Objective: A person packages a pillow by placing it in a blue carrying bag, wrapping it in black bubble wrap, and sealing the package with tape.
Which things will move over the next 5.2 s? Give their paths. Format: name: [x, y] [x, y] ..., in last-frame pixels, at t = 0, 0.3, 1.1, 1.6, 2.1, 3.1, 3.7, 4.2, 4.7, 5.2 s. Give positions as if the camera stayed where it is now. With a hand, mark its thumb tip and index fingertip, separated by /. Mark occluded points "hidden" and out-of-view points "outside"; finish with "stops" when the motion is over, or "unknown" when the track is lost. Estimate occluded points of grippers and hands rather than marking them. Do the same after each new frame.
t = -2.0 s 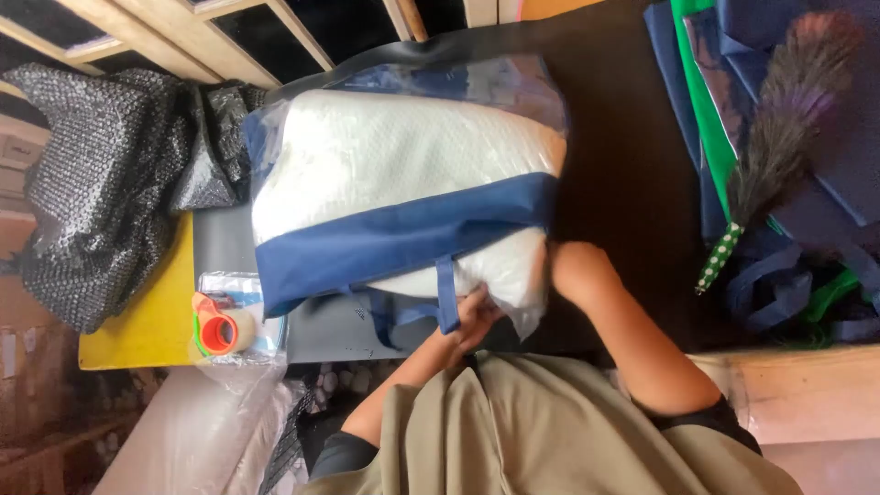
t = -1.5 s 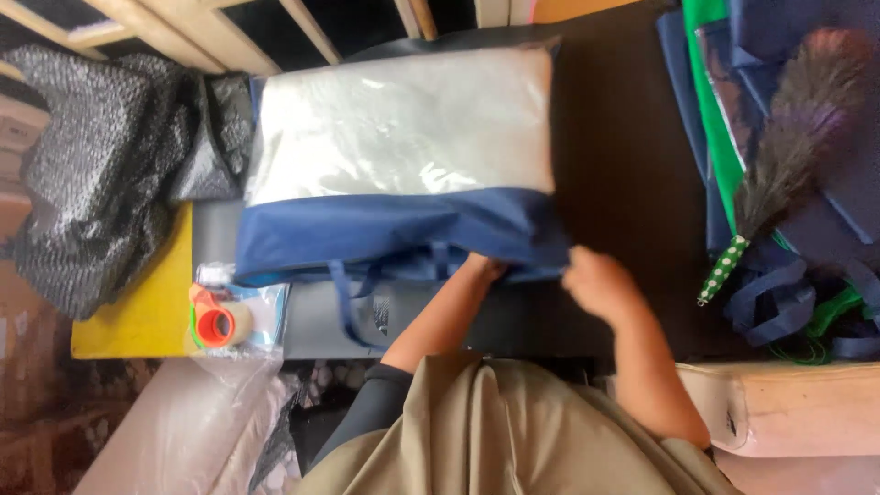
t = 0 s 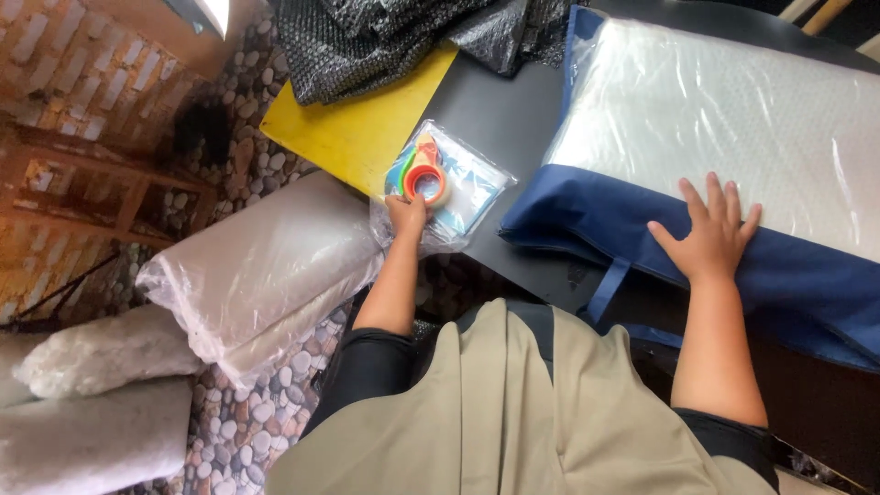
orange tape dispenser: [422, 176] [394, 135] [386, 123] stops
blue product leaflet: hidden hidden hidden hidden hidden hidden [440, 186] [421, 227] [381, 299] [488, 189]
left hand: [418, 198]/[406, 200] [390, 144]/[372, 156] [388, 244]/[390, 238] [387, 240]/[385, 235] [414, 220]/[406, 205] [426, 195]/[415, 188] [435, 198]/[422, 214] [424, 220]/[420, 221] [367, 282]/[368, 280] [459, 226]/[453, 226]
right hand: [651, 225]/[681, 186] [652, 229]/[684, 190] [653, 229]/[683, 189] [654, 229]/[682, 187] [652, 228]/[686, 188] [654, 230]/[688, 190] [647, 225]/[685, 179] [476, 246]/[478, 210] [484, 254]/[481, 207] [514, 295]/[512, 246]

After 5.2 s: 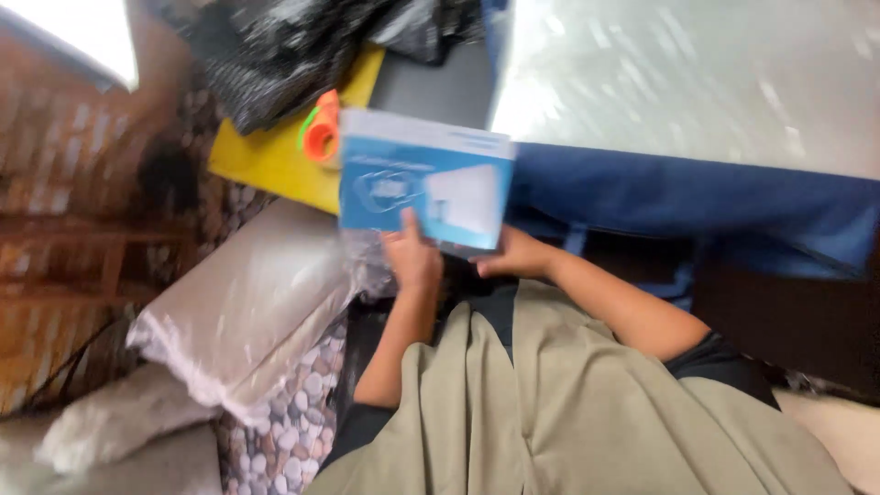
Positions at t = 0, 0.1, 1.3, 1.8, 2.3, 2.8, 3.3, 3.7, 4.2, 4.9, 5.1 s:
blue carrying bag with clear window: [687, 117] [687, 117] [689, 136] [698, 128] [701, 116] [673, 126] [683, 130] [682, 128] [671, 127] [687, 120] [687, 120]
blue product leaflet: [424, 182] [502, 157] [636, 233] [701, 132] [691, 77] stops
left hand: [406, 224]/[401, 225] [478, 189]/[462, 180] [640, 253]/[612, 247] [608, 258]/[575, 254] [582, 238]/[554, 247] [475, 209]/[464, 200] [467, 213]/[463, 219] [449, 190]/[449, 194] [443, 193]/[435, 187] [473, 158]/[445, 147] [547, 133]/[503, 104]
right hand: [471, 279]/[463, 231] [518, 217]/[518, 204] [679, 229]/[683, 234] [646, 240]/[658, 225] [673, 145]/[679, 110] [528, 245]/[531, 235] [466, 228]/[476, 227] [508, 217]/[511, 230] [700, 263]/[696, 257] outside outside

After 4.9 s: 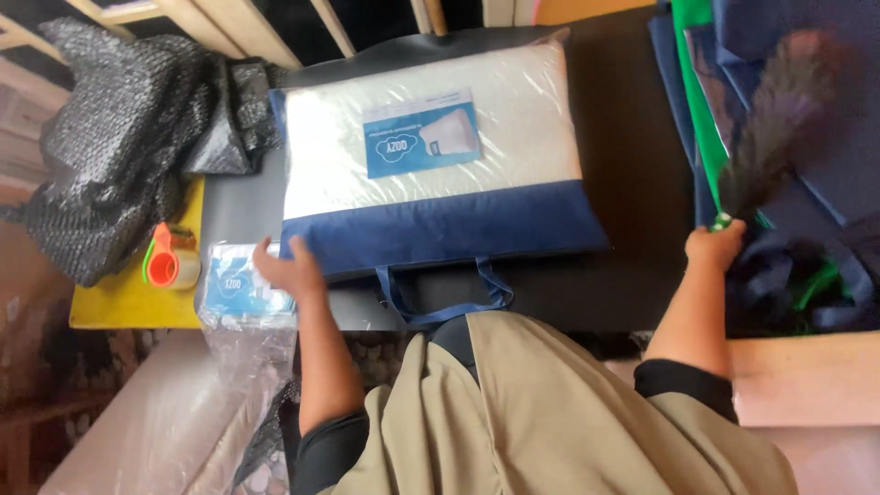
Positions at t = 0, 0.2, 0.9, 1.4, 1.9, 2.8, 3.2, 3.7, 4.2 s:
feather duster with green handle: [770, 135] [747, 129] [366, 71] [359, 60] [385, 60] [472, 66] [464, 98] [560, 93] [571, 96]
left hand: [291, 240]/[267, 238] [347, 201]/[305, 189] [369, 211]/[328, 196] [367, 211]/[327, 198] [367, 212]/[327, 198] [366, 211]/[326, 196] [365, 213]/[326, 196] [359, 208]/[324, 193] [359, 207]/[324, 193]
right hand: [704, 226]/[726, 223] [721, 210]/[738, 219] [469, 135]/[466, 119] [456, 130]/[451, 114] [464, 134]/[460, 118] [560, 141]/[561, 128] [564, 151]/[564, 140] [660, 165]/[657, 158] [660, 178]/[660, 174]

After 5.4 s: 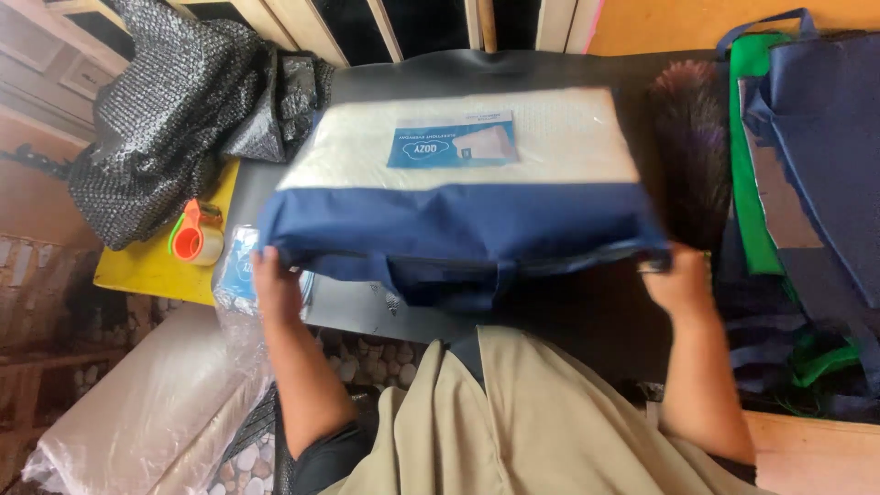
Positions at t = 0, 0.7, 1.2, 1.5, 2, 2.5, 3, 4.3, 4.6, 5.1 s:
blue carrying bag with clear window: [461, 190] [482, 147] [475, 180] stops
feather duster with green handle: [694, 154] [694, 154] [690, 157] [690, 154] [496, 129] [401, 121] [386, 127] [538, 105] [476, 179] [589, 148]
left hand: [268, 244]/[267, 245] [348, 213]/[324, 211] [337, 245]/[317, 240] [402, 239]/[373, 209] stops
right hand: [647, 258]/[651, 258] [602, 247]/[637, 196] [676, 267]/[701, 255] [669, 267]/[715, 257] [570, 229]/[559, 220] [503, 206]/[495, 177] [486, 199]/[475, 176] [585, 200]/[587, 180] [579, 223]/[577, 209] [688, 248]/[688, 228]

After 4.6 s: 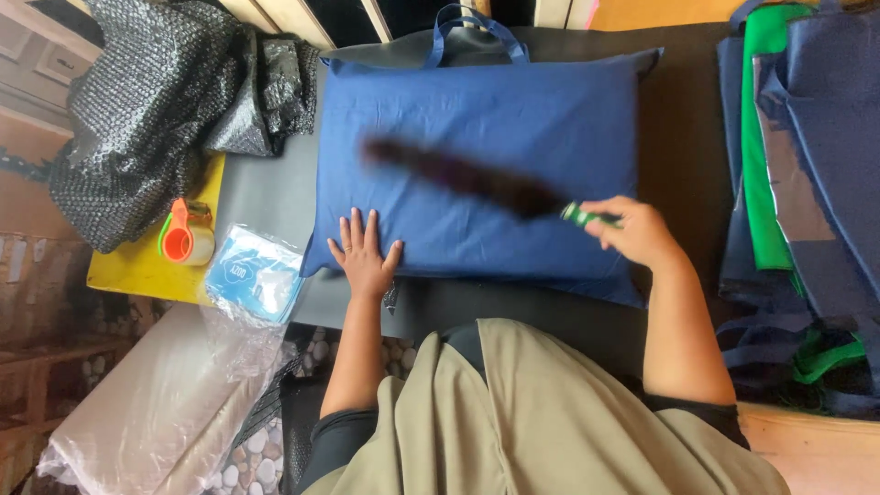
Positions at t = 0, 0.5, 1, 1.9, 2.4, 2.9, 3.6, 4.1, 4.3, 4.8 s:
blue carrying bag with clear window: [476, 172] [476, 172] [476, 172] [476, 172] [559, 157] [730, 155] [560, 175] stops
feather duster with green handle: [481, 182] [601, 142] [612, 136] [878, 173] hidden hidden hidden hidden hidden hidden
left hand: [400, 245]/[373, 214] [400, 241]/[373, 212] [398, 241]/[373, 212] [330, 229]/[304, 221] [414, 240]/[392, 230] [623, 257]/[627, 216] [257, 271]/[264, 264] [186, 317]/[191, 311] [154, 301]/[156, 300] [146, 193]/[171, 203]
right hand: [590, 223]/[587, 208] [704, 247]/[704, 225] [705, 247]/[706, 226] [776, 252]/[802, 250] [715, 236]/[752, 222] [799, 189]/[863, 194] [474, 188]/[489, 162] [157, 145]/[108, 123] [174, 187]/[140, 134] [180, 145]/[166, 109]

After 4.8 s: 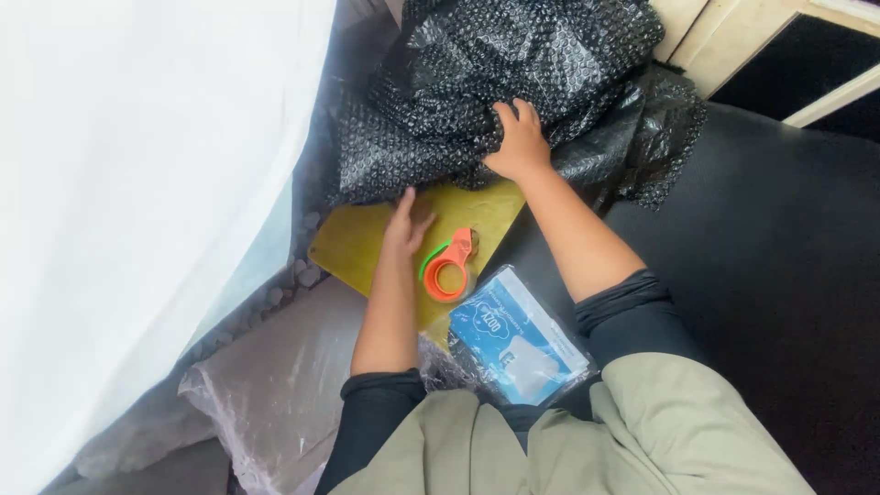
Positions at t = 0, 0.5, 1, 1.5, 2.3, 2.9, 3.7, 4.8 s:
black bubble wrap sheet: [419, 138] [409, 139] [398, 225] [481, 286] [714, 384] [796, 377] [741, 413] [766, 268]
left hand: [410, 187]/[411, 192] [389, 185]/[390, 181] [409, 274]/[423, 259] [425, 286]/[459, 276] [692, 333]/[652, 303] [781, 390]/[756, 338] [539, 292]/[511, 279] [436, 178]/[418, 181]
right hand: [490, 158]/[495, 108] [489, 135]/[505, 103] [542, 137]/[560, 105] [618, 283]/[619, 293] [826, 463]/[830, 442] [841, 437]/[784, 419] outside outside

